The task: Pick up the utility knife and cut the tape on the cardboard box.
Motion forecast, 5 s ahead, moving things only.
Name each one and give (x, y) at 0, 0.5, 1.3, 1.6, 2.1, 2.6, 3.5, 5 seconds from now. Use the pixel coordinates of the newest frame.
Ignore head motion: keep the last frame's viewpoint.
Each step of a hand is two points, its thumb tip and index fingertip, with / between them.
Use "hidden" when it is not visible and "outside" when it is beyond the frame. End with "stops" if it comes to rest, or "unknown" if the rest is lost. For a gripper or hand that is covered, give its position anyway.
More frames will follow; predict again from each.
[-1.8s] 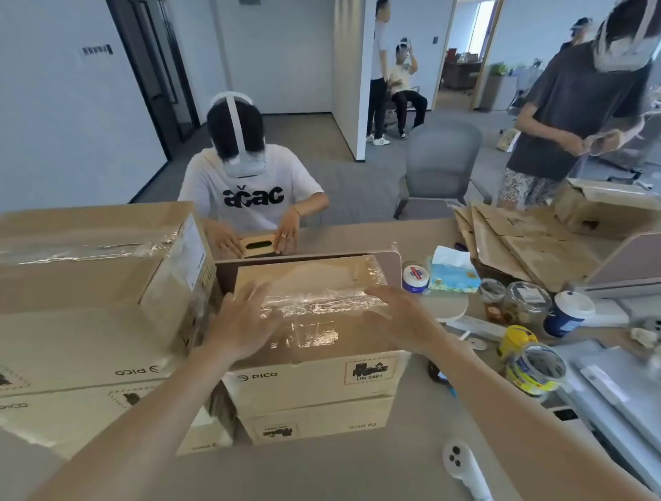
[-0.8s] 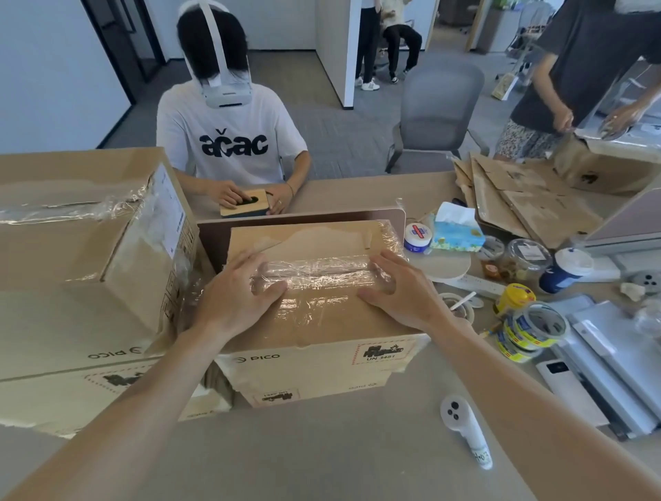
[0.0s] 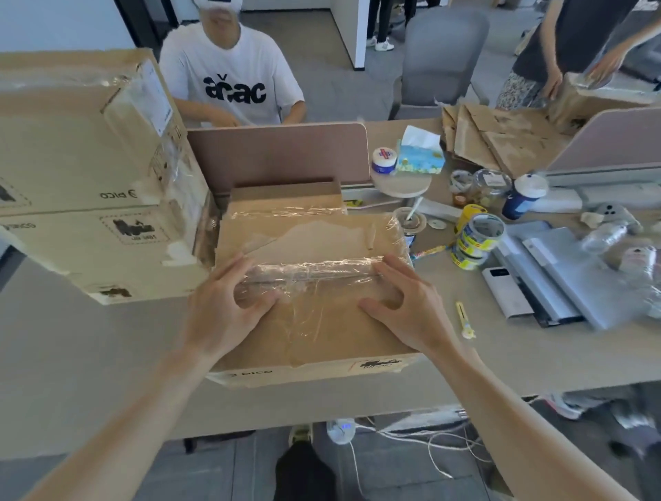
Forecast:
brown cardboard box: (313, 294) (325, 359) (319, 331) (313, 331) (313, 331) (313, 331) (313, 331) (322, 332)
yellow utility knife: (465, 320) (465, 320) (465, 320) (465, 320) (465, 316) (456, 314) (367, 300) (270, 325)
left hand: (278, 290)/(259, 256) (299, 359)/(279, 335) (313, 322)/(303, 313) (408, 308)/(403, 313) (449, 315)/(449, 316) (448, 313)/(446, 317) (364, 295)/(368, 306) (258, 346)/(247, 308)
right hand: (362, 303)/(373, 264) (372, 366)/(378, 335) (376, 327)/(380, 310) (451, 322)/(450, 315) (468, 328)/(471, 327) (461, 326)/(460, 329) (373, 310)/(365, 321) (269, 324)/(276, 328)

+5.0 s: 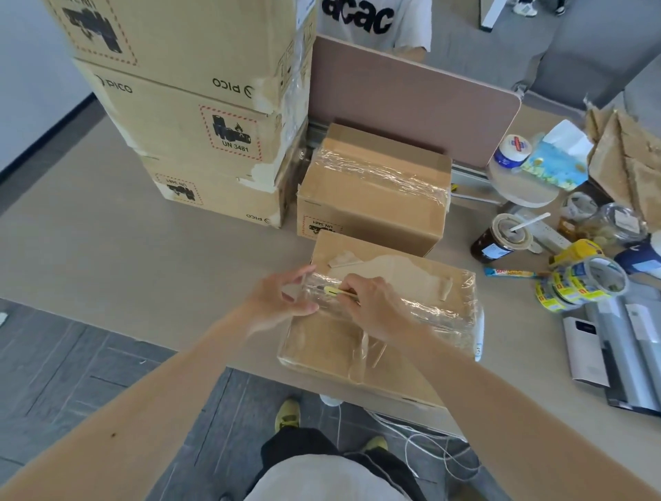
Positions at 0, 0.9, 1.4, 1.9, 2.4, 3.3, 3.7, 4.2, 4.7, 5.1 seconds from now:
yellow utility knife: (337, 291) (320, 289) (325, 291) (347, 296) (378, 308) (425, 322) (440, 327) (451, 330) (478, 339) (484, 342)
left hand: (319, 309)/(318, 264) (317, 308)/(317, 264) (318, 309)/(318, 266) (320, 310)/(320, 265) (319, 308)/(321, 264) (372, 325)/(373, 273) (373, 326)/(374, 274) (374, 326)/(374, 274) stops
right hand: (339, 292)/(343, 297) (316, 286)/(323, 277) (314, 294)/(333, 279) (338, 297)/(358, 289) (386, 303)/(391, 297) (414, 330)/(438, 319) (477, 337)/(457, 323) (467, 335)/(464, 325) (508, 342)/(487, 327) (518, 348)/(497, 336)

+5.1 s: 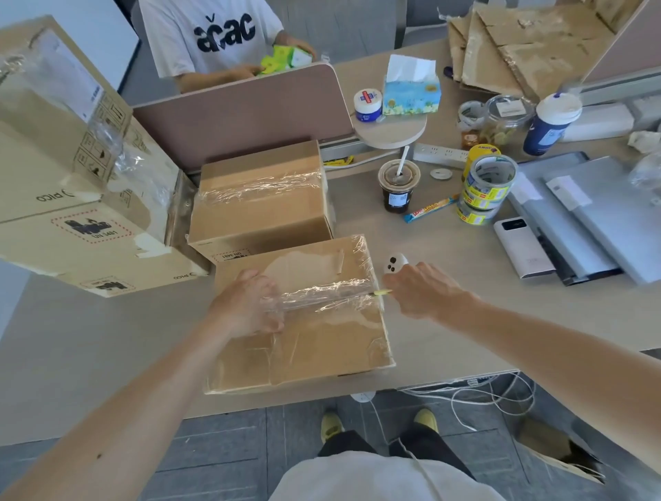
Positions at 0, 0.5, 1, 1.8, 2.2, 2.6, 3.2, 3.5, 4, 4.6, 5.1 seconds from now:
yellow utility knife: (383, 292) (425, 299) (409, 278) (393, 272) (397, 290) (397, 316) (386, 289) (316, 290) (189, 312) (170, 324) (169, 325)
left hand: (283, 328)/(273, 282) (327, 299)/(306, 277) (349, 308)/(355, 246) (343, 299)/(351, 247) (342, 298)/(352, 240) (342, 298)/(351, 240) (344, 289)/(340, 277) (322, 290)/(328, 291) (213, 293)/(220, 299) (202, 313)/(203, 337) (205, 315)/(190, 343)
right hand: (406, 284)/(391, 281) (436, 302)/(428, 295) (403, 283)/(405, 300) (388, 281)/(399, 300) (394, 301)/(407, 318) (395, 325)/(410, 345) (385, 289)/(386, 308) (326, 282)/(330, 302) (249, 311)/(255, 310) (242, 337)/(244, 302) (242, 337)/(247, 303)

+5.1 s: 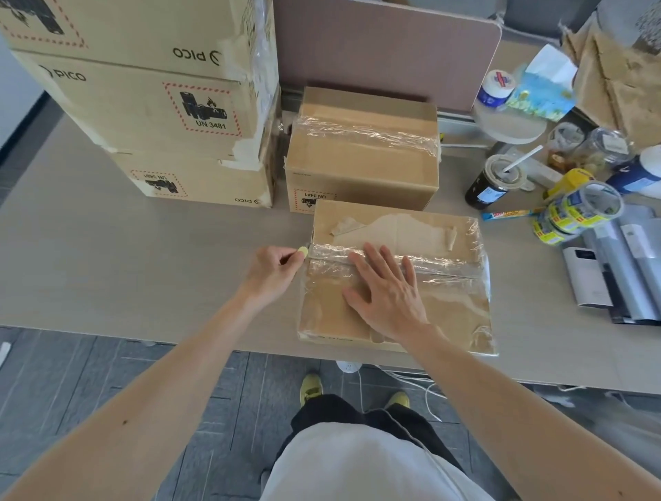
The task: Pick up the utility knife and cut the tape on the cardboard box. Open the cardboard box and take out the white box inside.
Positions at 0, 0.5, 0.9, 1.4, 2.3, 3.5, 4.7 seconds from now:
brown cardboard box: (397, 276) (397, 276) (398, 276) (400, 275) (399, 276) (396, 277) (409, 286)
yellow utility knife: (301, 252) (301, 255) (301, 264) (300, 278) (267, 319) (275, 328) (275, 328)
left hand: (303, 251)/(281, 276) (305, 253)/(282, 276) (302, 262)/(277, 284) (300, 277)/(273, 300) (258, 317)/(264, 321) (371, 262)/(374, 207) (390, 259)/(386, 198)
right hand: (347, 286)/(351, 252) (346, 285)/(350, 254) (347, 287)/(352, 257) (346, 286)/(352, 255) (348, 285)/(353, 255) (392, 300)/(402, 267) (449, 310)/(461, 277)

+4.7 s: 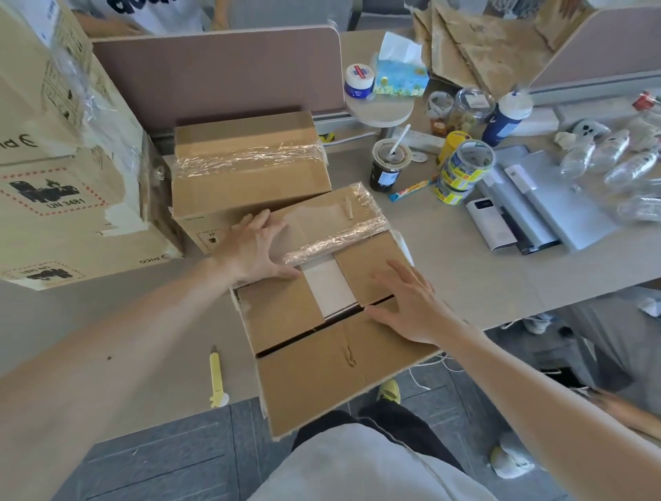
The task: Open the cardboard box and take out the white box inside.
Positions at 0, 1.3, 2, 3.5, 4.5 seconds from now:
brown cardboard box: (325, 294) (326, 268) (343, 272) (349, 266) (349, 266)
white box: (328, 286) (328, 286) (328, 286) (328, 286) (330, 254)
left hand: (301, 275)/(283, 217) (308, 256)/(286, 214) (279, 250)/(287, 241) (259, 285)/(251, 269) (297, 274)/(256, 257)
right hand: (365, 306)/(371, 269) (344, 291)/(354, 252) (365, 245)/(348, 223) (397, 260)/(389, 240) (356, 267)/(362, 228)

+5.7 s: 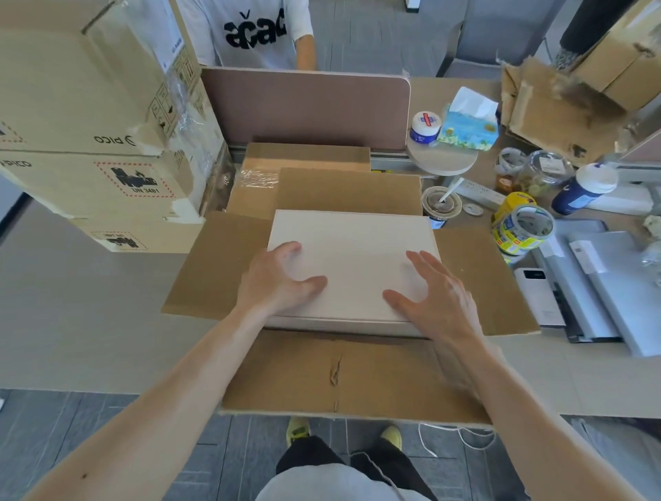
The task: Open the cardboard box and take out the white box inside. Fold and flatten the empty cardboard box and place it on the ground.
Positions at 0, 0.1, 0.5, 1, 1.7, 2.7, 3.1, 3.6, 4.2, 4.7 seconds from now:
white box: (351, 269) (352, 269) (346, 250) (250, 242) (137, 286) (120, 302) (113, 306) (72, 301) stops
left hand: (323, 276)/(300, 245) (328, 271)/(303, 237) (319, 262)/(288, 216) (183, 278)/(137, 228) outside outside outside (111, 291)/(121, 275) (250, 286)/(243, 263) (255, 266)/(240, 239)
right hand: (387, 287)/(409, 245) (390, 284)/(412, 243) (381, 275)/(409, 236) (251, 280)/(288, 228) (60, 323)/(100, 278) outside/(42, 296) (8, 321)/(41, 296) (166, 290)/(172, 293) (401, 307)/(405, 295) (445, 306)/(460, 292)

